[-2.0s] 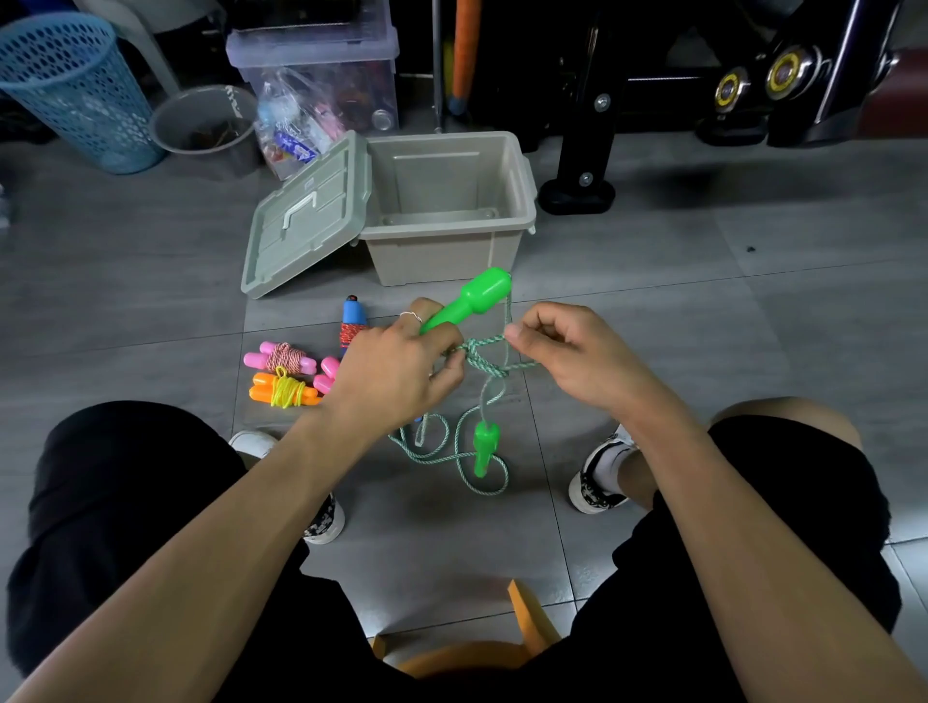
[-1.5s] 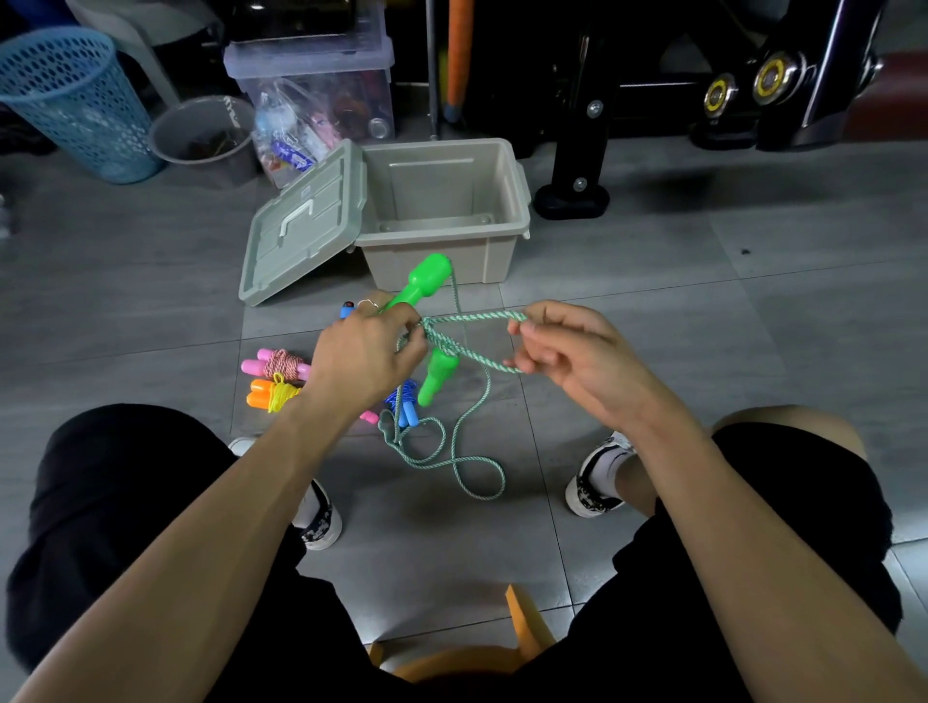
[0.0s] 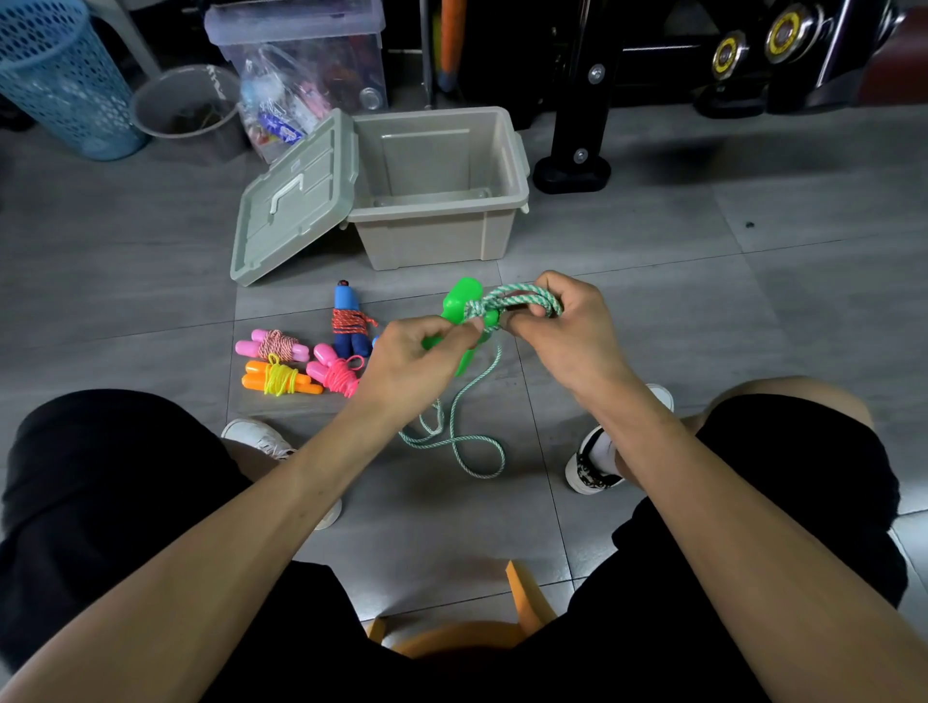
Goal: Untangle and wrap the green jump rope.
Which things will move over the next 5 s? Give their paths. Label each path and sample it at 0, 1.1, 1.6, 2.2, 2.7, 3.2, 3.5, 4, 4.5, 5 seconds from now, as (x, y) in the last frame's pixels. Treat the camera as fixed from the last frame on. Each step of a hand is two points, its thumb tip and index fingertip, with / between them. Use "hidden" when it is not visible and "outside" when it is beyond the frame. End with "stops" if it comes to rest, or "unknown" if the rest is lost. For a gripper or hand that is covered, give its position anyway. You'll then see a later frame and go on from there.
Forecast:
green jump rope: (478, 312) (466, 302) (458, 303) (455, 301) (456, 301) (441, 320) (450, 309) (452, 308) (442, 320) (439, 332)
left hand: (473, 315)/(472, 349) (449, 308)/(449, 345) (438, 310)/(435, 341) (432, 313)/(427, 337) (442, 277)/(437, 321) (433, 301)/(449, 327) (432, 300)/(446, 314) (433, 294)/(439, 333) (402, 315)/(393, 349) (441, 328)/(432, 331)
right hand: (505, 326)/(539, 322) (484, 312)/(511, 313) (469, 319)/(500, 320) (466, 329)/(473, 312) (468, 320)/(486, 288) (462, 309)/(454, 290) (469, 303)/(479, 244) (460, 318)/(461, 278) (521, 248)/(516, 222) (468, 322)/(456, 280)

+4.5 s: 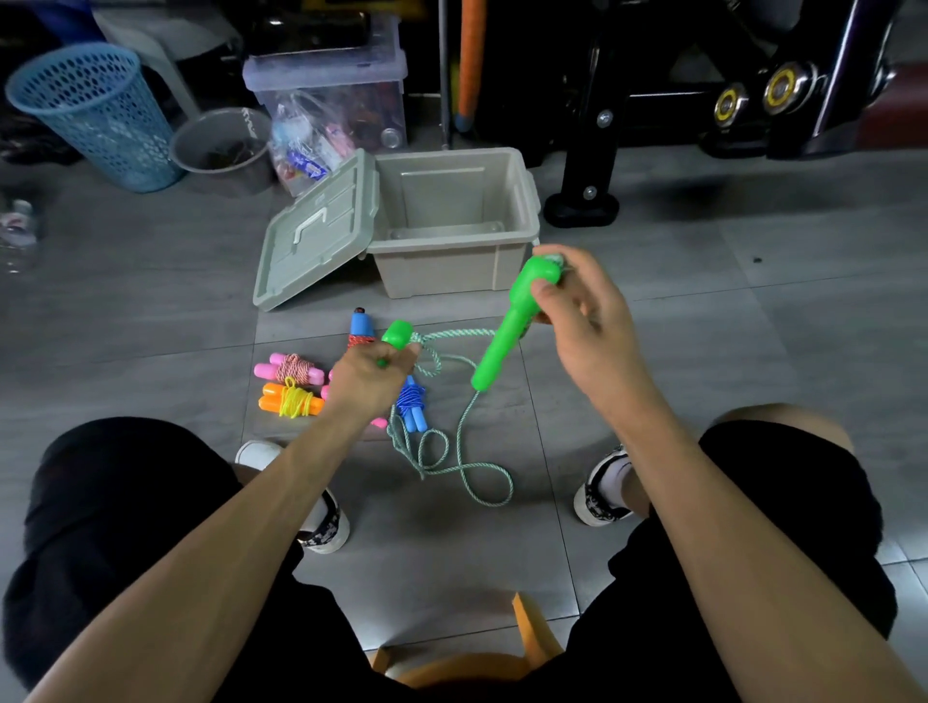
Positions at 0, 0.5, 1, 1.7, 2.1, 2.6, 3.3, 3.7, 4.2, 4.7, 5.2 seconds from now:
green jump rope: (457, 348) (453, 359) (468, 364) (453, 361) (453, 363) (464, 376) (416, 361) (414, 367) (412, 376) (423, 360) (427, 348)
left hand: (418, 341)/(408, 374) (455, 355)/(447, 358) (458, 346)/(448, 356) (448, 345)/(454, 340) (434, 356)/(439, 336) (423, 362)/(426, 356) (359, 302)/(371, 310) (335, 317)/(341, 326) (365, 306)/(363, 324) (419, 334)/(423, 347) (398, 330)/(405, 345)
right hand: (533, 283)/(528, 259) (481, 350)/(471, 310) (469, 358)/(464, 344) (477, 355)/(477, 354) (484, 354)/(483, 354) (490, 353)/(488, 353) (494, 360)/(496, 361) (509, 395)/(484, 403) (514, 371)/(512, 375) (484, 368)/(479, 348) (446, 386)/(446, 359)

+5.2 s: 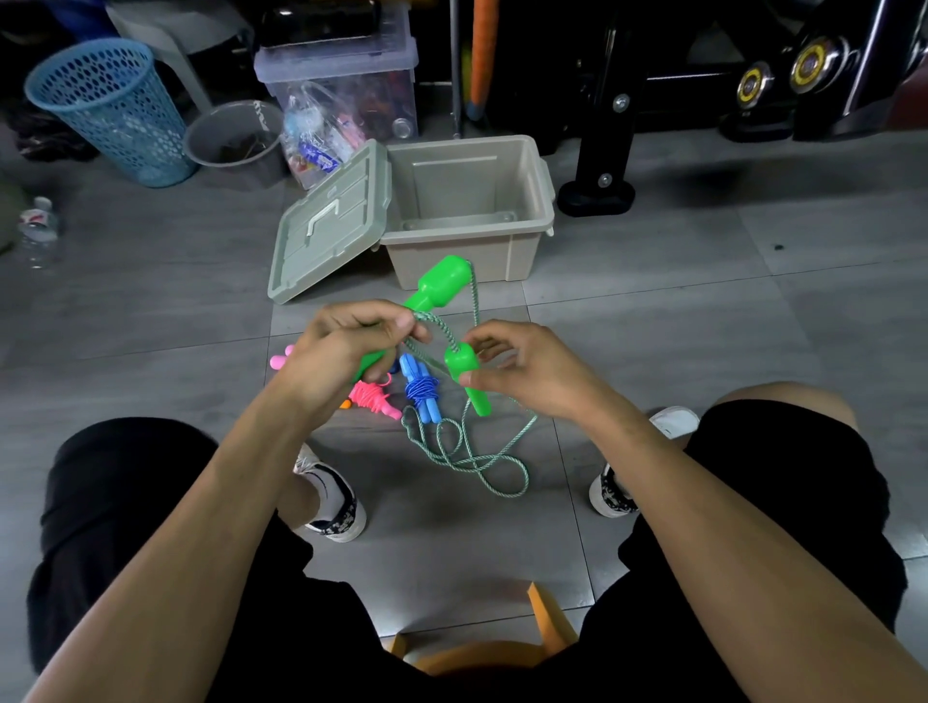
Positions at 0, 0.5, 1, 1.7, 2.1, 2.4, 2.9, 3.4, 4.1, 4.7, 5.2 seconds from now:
green jump rope: (442, 341) (463, 380) (486, 350) (489, 349) (476, 355) (470, 346) (426, 320) (442, 343) (508, 410) (429, 312) (482, 352)
left hand: (414, 323)/(421, 338) (433, 356)/(424, 323) (488, 341)/(494, 331) (491, 369)/(462, 316) (482, 372)/(443, 354) (470, 372)/(433, 367) (440, 296)/(435, 323) (464, 317)/(443, 360) (514, 383)/(463, 414) (397, 311)/(413, 337) (462, 314)/(447, 337)
right hand: (461, 379)/(461, 352) (501, 353)/(506, 362) (518, 320)/(534, 349) (516, 291)/(515, 324) (514, 296)/(507, 338) (533, 305)/(531, 329) (475, 376)/(479, 386) (490, 366)/(499, 378) (484, 337)/(505, 349) (520, 315)/(527, 339) (480, 318)/(487, 332)

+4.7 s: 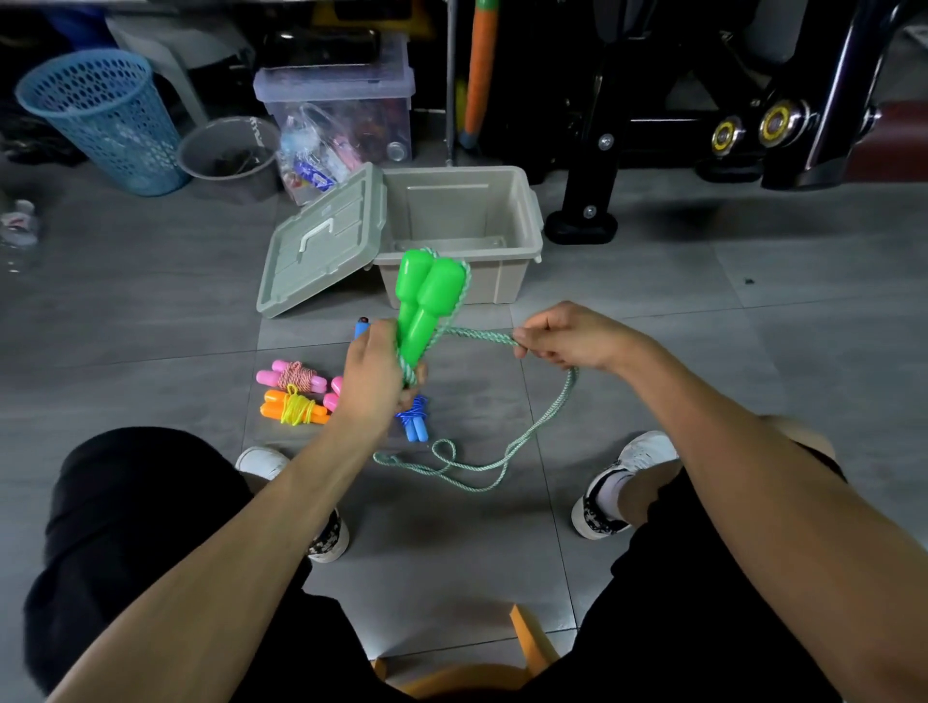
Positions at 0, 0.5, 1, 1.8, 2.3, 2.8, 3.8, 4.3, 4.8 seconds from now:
green jump rope: (423, 333) (474, 374) (485, 387) (503, 392) (461, 356) (492, 383) (468, 373) (464, 375) (463, 365)
left hand: (394, 332)/(408, 357) (456, 338)/(441, 359) (458, 349)/(439, 378) (494, 369)/(474, 378) (429, 337)/(435, 360) (476, 360)/(468, 363) (466, 353)/(448, 358) (469, 346)/(473, 365) (457, 347)/(430, 354)
right hand: (510, 339)/(516, 363) (474, 343)/(480, 355) (493, 327)/(504, 344) (493, 344)/(501, 352) (532, 327)/(535, 342) (494, 357)/(497, 364) (489, 371)/(507, 383) (523, 332)/(523, 351) (476, 424)/(500, 430)

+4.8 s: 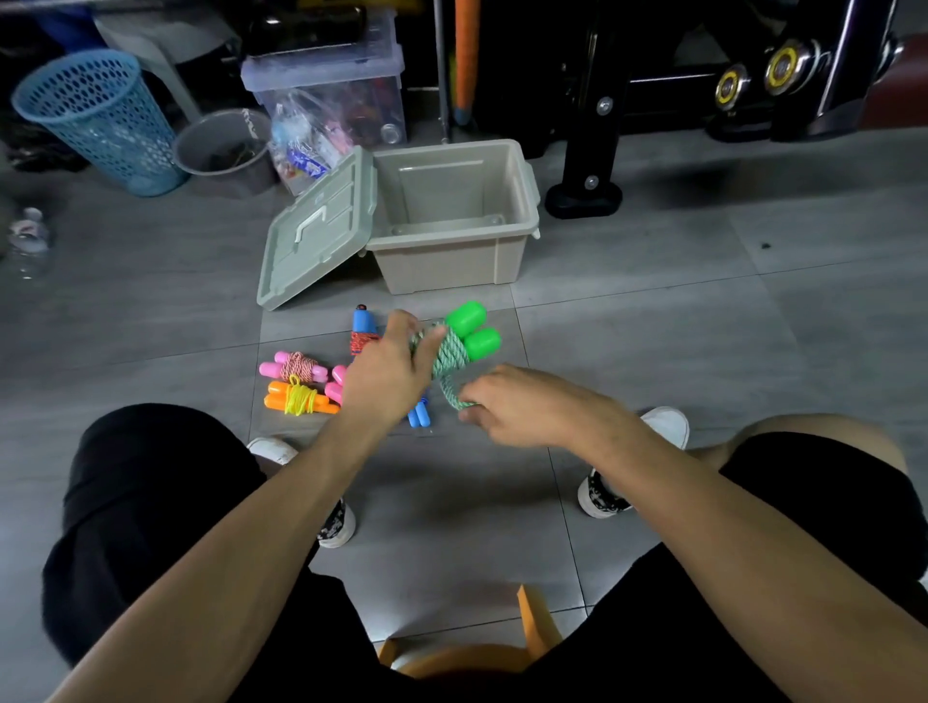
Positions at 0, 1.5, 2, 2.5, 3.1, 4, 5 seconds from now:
green jump rope: (450, 348) (436, 329) (453, 344) (455, 320) (447, 326) (462, 336) (459, 361)
left hand: (443, 330)/(418, 339) (403, 293)/(399, 354) (435, 298)/(406, 364) (442, 313)/(438, 337) (427, 316)/(455, 297) (444, 324)/(456, 311) (433, 326)/(437, 327)
right hand: (465, 408)/(489, 413) (450, 391)/(465, 394) (459, 355)/(487, 372) (470, 309)/(474, 304) (469, 293)/(471, 293) (470, 287)/(465, 270) (465, 322)/(460, 323)

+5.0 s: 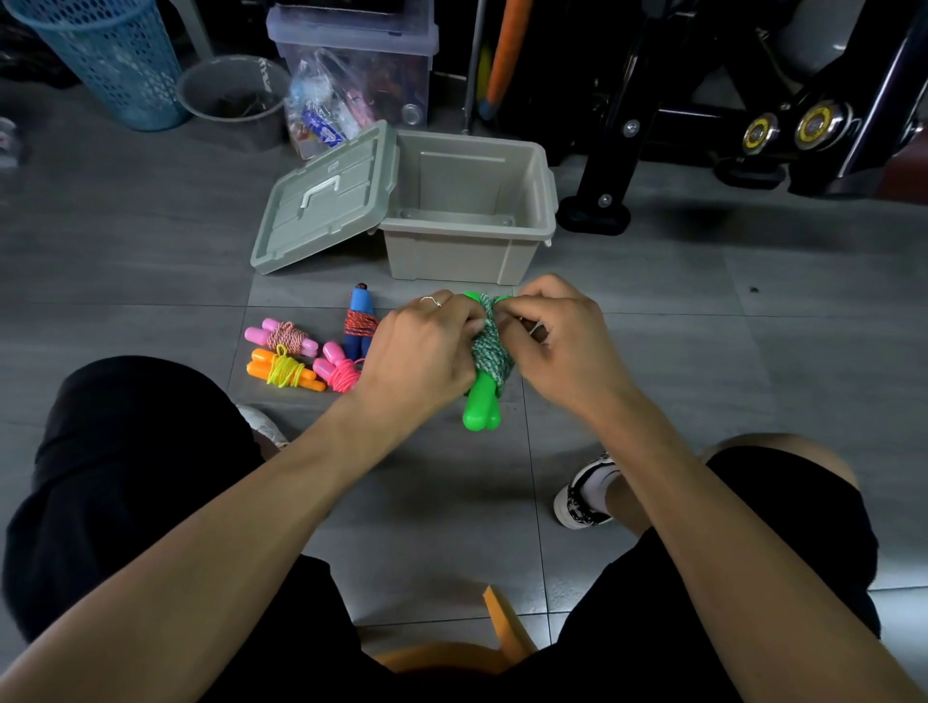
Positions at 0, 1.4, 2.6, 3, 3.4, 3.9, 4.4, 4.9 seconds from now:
green jump rope: (487, 357) (474, 356) (470, 370) (476, 362) (476, 357) (456, 345) (432, 338) (428, 354)
left hand: (469, 318)/(469, 320) (455, 326)/(470, 331) (460, 342)/(477, 335) (470, 330)/(481, 334) (458, 319)/(465, 324) (473, 325)/(471, 329) (445, 319)/(439, 322) (423, 338)/(423, 337)
right hand: (500, 318)/(493, 319) (488, 323)/(490, 319) (486, 349)/(490, 352) (508, 332)/(505, 339) (507, 333)/(507, 331) (494, 337)/(501, 338) (463, 351)/(488, 373) (477, 338)/(498, 365)

